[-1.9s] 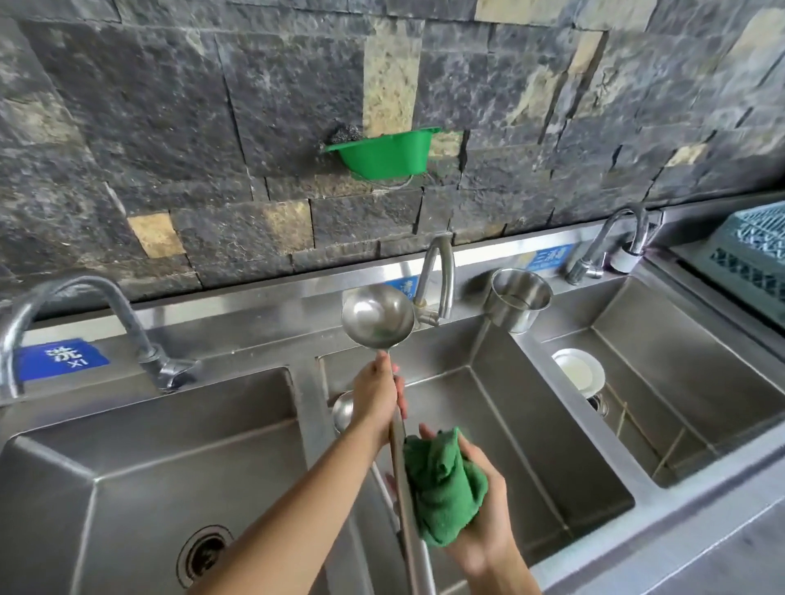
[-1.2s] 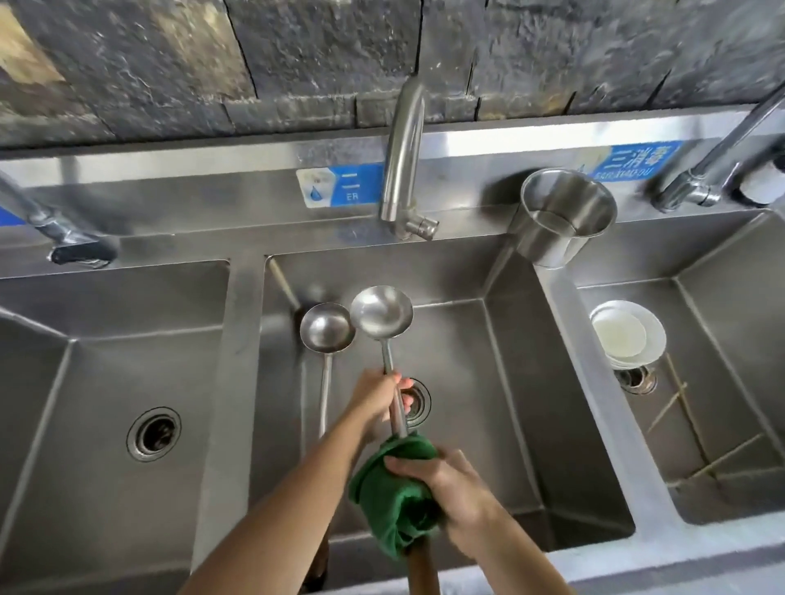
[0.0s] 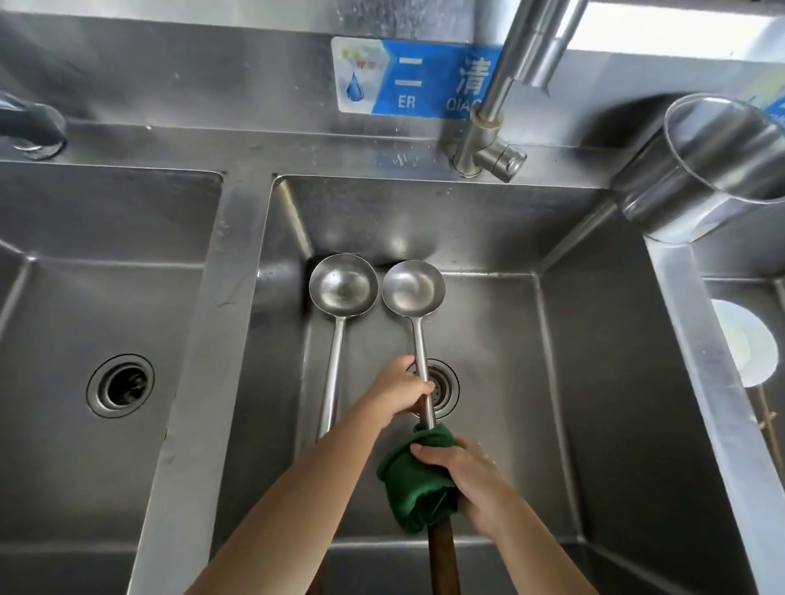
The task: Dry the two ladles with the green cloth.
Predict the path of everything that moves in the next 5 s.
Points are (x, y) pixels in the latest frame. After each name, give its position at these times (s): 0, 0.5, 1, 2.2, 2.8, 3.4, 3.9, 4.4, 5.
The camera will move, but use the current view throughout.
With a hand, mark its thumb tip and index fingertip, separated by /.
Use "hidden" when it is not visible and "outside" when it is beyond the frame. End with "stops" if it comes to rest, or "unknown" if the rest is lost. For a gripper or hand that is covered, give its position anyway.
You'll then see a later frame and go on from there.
steel ladle with dark wooden handle: (326, 417) (327, 410) (309, 413) hidden outside outside outside outside outside
green cloth: (420, 480) (449, 458) (467, 448) outside (8, 154) (37, 163) (84, 152) (91, 113) (3, 104)
left hand: (432, 386)/(422, 362) (343, 341)/(335, 350) (333, 326)/(342, 343) outside outside outside outside outside outside
right hand: (407, 455)/(414, 446) (447, 444)/(437, 434) (493, 429)/(457, 404) outside outside/(46, 160) outside/(40, 156) (68, 218)/(89, 189) (115, 214)/(86, 171) (34, 186)/outside

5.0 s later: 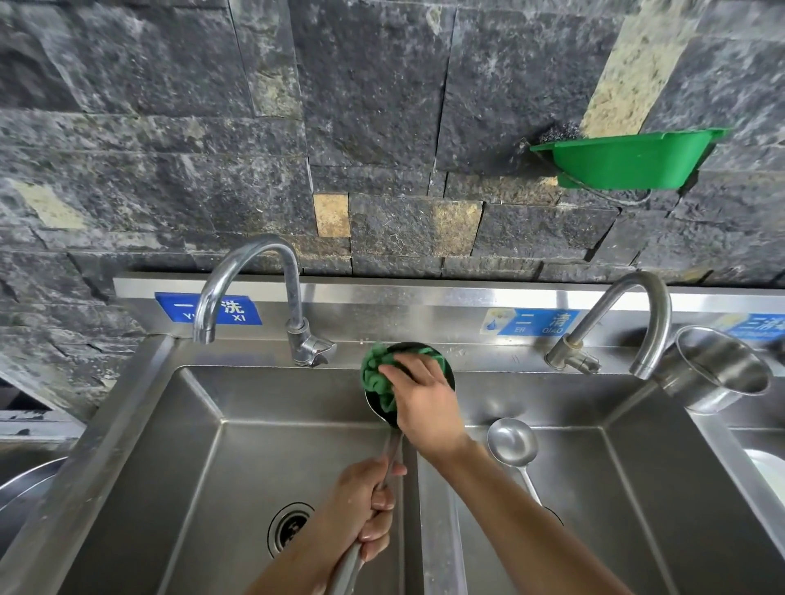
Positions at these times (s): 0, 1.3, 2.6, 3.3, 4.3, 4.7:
steel ladle with dark wooden handle: (369, 515) (384, 466) (358, 438) (347, 433) (384, 447) (384, 454)
green cloth: (392, 371) (403, 362) (379, 338) (375, 301) (425, 413) (450, 414)
left hand: (387, 463)/(405, 475) (397, 465)/(390, 461) (360, 428)/(368, 432) (357, 387)/(371, 399) (388, 448)/(398, 459) (384, 459)/(397, 468)
right hand: (401, 407)/(385, 378) (403, 377)/(395, 367) (359, 361)/(359, 341) (361, 338)/(366, 312) (404, 329)/(398, 340) (449, 344)/(432, 349)

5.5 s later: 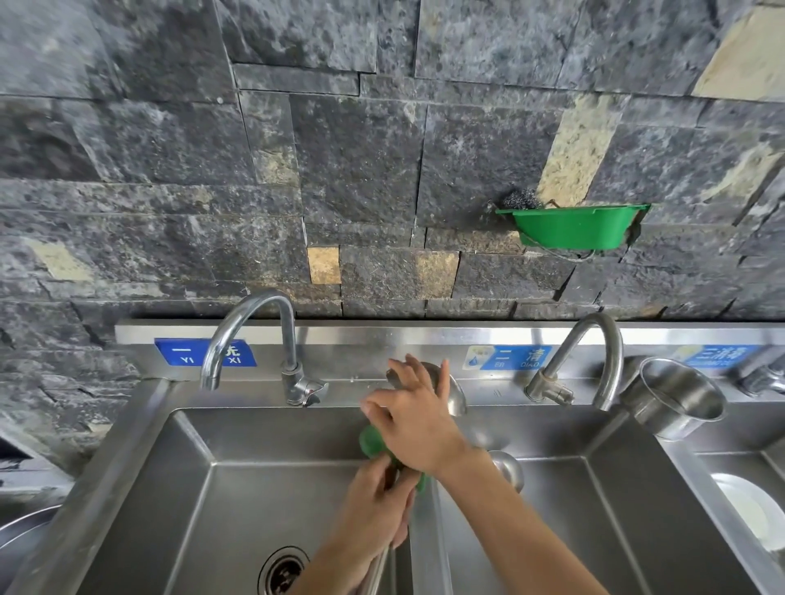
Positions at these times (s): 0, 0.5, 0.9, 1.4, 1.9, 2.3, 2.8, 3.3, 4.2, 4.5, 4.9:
steel ladle with dark wooden handle: (390, 509) (397, 517) (402, 511) (418, 453) (410, 426) (392, 412) (408, 454) (384, 412) (437, 418) (444, 415) (501, 434)
green cloth: (378, 444) (409, 433) (423, 414) (425, 369) (394, 382) (379, 393) (370, 441) (417, 593) (456, 526) outside outside
left hand: (416, 467)/(412, 483) (424, 464)/(418, 484) (435, 435)/(440, 453) (416, 480)/(408, 511) (416, 442)/(404, 477) (394, 422)/(396, 454) (384, 325)/(371, 347) (326, 268)/(332, 259) (362, 277)/(380, 289) (330, 278)/(333, 258) (379, 305)/(377, 297)
right hand: (370, 404)/(363, 406) (419, 407)/(388, 462) (427, 388)/(458, 436) (451, 339)/(439, 344) (418, 331)/(405, 345) (360, 374)/(363, 401) (373, 390)/(359, 401) (415, 552)/(404, 539) (467, 543)/(469, 537) outside outside

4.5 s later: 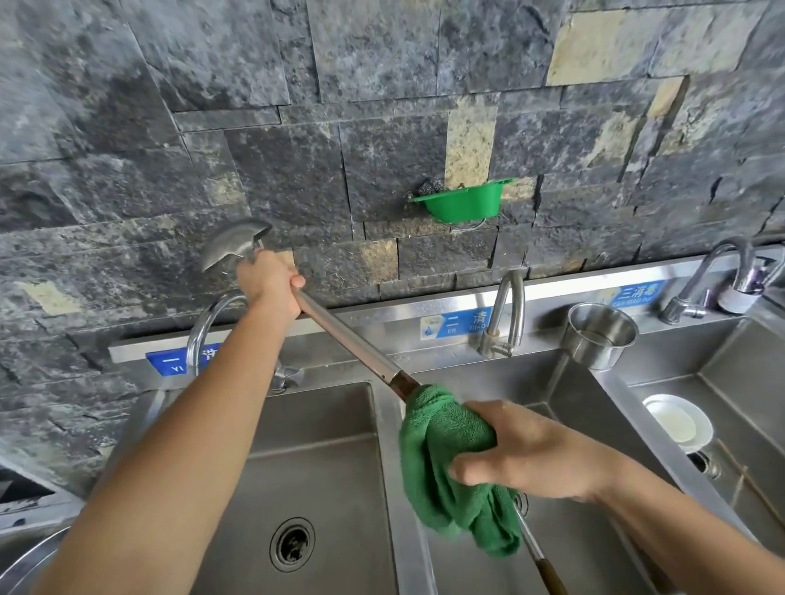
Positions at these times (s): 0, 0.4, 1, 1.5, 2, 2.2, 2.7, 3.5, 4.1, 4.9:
steel ladle with dark wooden handle: (362, 352) (399, 357) (475, 442) (511, 493) (471, 501) (467, 504) (470, 515) (472, 508) stops
green cloth: (451, 469) (522, 507) (519, 555) (552, 573) (479, 542) (480, 539) (479, 548) (501, 447) (419, 492) (406, 505)
left hand: (274, 271)/(275, 255) (313, 285)/(308, 278) (410, 352)/(433, 374) (508, 476)/(510, 483) (465, 489)/(464, 488) (463, 493)/(462, 490) (464, 497)/(464, 495) (469, 449)/(471, 472) (366, 483)/(368, 488) (359, 442)/(349, 437)
right hand: (454, 469)/(453, 457) (525, 506)/(507, 487) (510, 531)/(502, 529) (529, 560)/(533, 558) (476, 533)/(481, 543) (472, 536)/(478, 542) (473, 546)/(484, 548) (495, 429)/(481, 431) (451, 477)/(465, 486) (488, 494)/(488, 475)

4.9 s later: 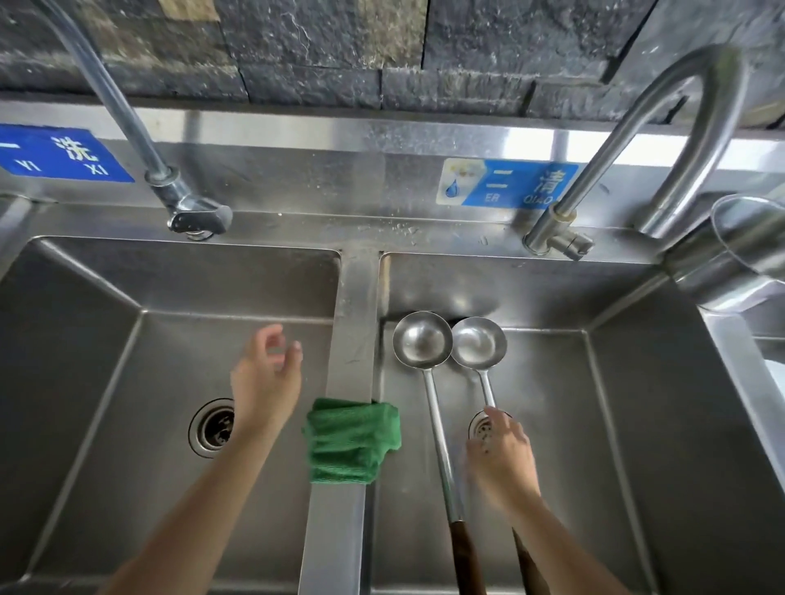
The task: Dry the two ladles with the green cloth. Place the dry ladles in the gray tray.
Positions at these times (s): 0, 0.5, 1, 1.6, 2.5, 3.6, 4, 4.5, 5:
steel ladle with light wooden handle: (493, 411) (515, 450) (493, 438) (458, 442) (499, 457) hidden hidden hidden hidden
steel ladle with dark wooden handle: (442, 451) (442, 451) (442, 451) (442, 458) (484, 470) hidden hidden hidden hidden
left hand: (295, 342)/(283, 329) (503, 423)/(496, 417) (492, 398)/(487, 420) (463, 407)/(446, 386) (510, 429)/(493, 429) unknown
right hand: (476, 447)/(484, 418) (506, 488)/(510, 517) (500, 479)/(494, 474) (468, 468)/(468, 477) (475, 544)/(489, 534) unknown

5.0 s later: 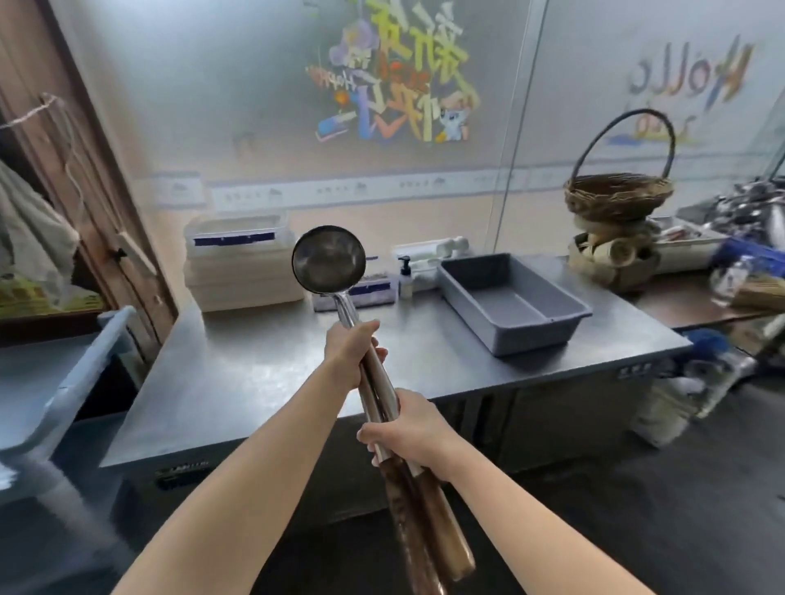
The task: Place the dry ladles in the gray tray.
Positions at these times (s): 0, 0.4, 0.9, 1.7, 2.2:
steel ladle with light wooden handle: (379, 383) (507, 326) (543, 296) (524, 286) (518, 300)
steel ladle with dark wooden handle: (369, 400) (497, 340) (533, 308) (521, 291) (516, 302)
left hand: (379, 322)/(369, 332) (501, 289)/(491, 296) (538, 270)/(532, 276) (521, 282)/(515, 287) (511, 293)/(508, 298)
right hand: (354, 432)/(372, 413) (507, 351)/(511, 338) (538, 304)/(542, 298) (525, 287)/(529, 289) (520, 299)/(518, 302)

